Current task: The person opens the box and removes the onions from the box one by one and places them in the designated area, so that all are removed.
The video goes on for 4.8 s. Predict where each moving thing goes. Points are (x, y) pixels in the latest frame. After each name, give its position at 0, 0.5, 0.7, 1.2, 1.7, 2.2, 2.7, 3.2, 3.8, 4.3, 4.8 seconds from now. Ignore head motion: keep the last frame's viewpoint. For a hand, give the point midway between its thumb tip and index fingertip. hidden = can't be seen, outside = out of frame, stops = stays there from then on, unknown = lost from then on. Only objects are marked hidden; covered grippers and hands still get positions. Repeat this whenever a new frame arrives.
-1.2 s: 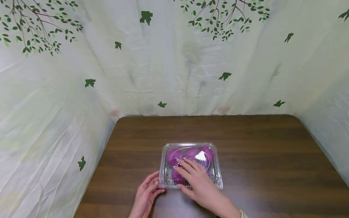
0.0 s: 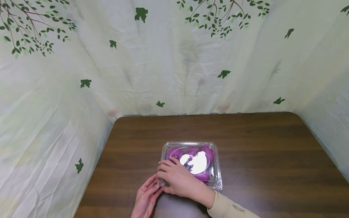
left hand: (153, 179) (154, 179) (154, 179) (154, 179) (155, 177) (155, 178) (155, 177) (157, 176) (164, 170) (167, 167) (166, 167)
right hand: (154, 183) (153, 185) (153, 183) (153, 183) (159, 175) (174, 173) (192, 173) (195, 173) (198, 173) (200, 173) (202, 168)

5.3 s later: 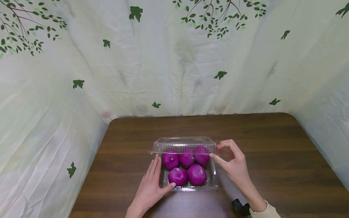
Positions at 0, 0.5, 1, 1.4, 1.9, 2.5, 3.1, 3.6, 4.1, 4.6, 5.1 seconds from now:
purple onion: (202, 156) (202, 156) (202, 156) (202, 156) (202, 156) (202, 156) (207, 150) (219, 148) (226, 148) (228, 149) (229, 150)
right hand: (209, 152) (206, 135) (204, 138) (198, 147) (195, 154) (196, 156) (201, 151) (210, 148) (218, 148) (221, 149) (222, 149)

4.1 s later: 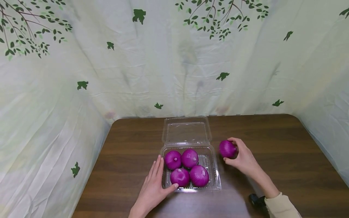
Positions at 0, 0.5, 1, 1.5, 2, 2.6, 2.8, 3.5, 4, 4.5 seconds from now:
right hand: (221, 149) (223, 150) (225, 151) (226, 150) (225, 151) (206, 163) (198, 170) (190, 177) (188, 176) (188, 172)

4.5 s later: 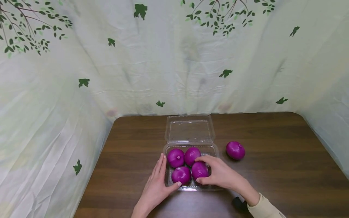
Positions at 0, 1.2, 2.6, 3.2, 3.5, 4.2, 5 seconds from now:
purple onion: (200, 171) (213, 163) (252, 151) (260, 150) (260, 152) (255, 152) (256, 153)
right hand: (190, 170) (207, 160) (247, 149) (255, 148) (254, 150) (251, 151) (243, 151)

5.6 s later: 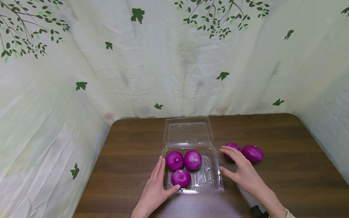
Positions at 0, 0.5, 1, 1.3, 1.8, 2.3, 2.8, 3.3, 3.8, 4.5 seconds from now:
purple onion: (193, 160) (193, 160) (193, 160) (192, 161) (191, 163) (193, 160) (199, 162) (212, 165) (226, 166) (246, 163)
right hand: (214, 159) (197, 164) (186, 162) (183, 161) (184, 163) (185, 159) (193, 162) (206, 164) (220, 165) (242, 162)

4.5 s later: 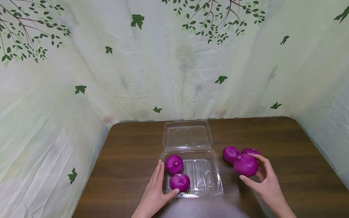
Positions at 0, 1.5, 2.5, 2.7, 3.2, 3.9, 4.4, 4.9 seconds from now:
purple onion: (245, 165) (277, 159) (272, 160) stops
right hand: (241, 165) (272, 159) (270, 158) (272, 157) (257, 156) (220, 165) (204, 167) (188, 168)

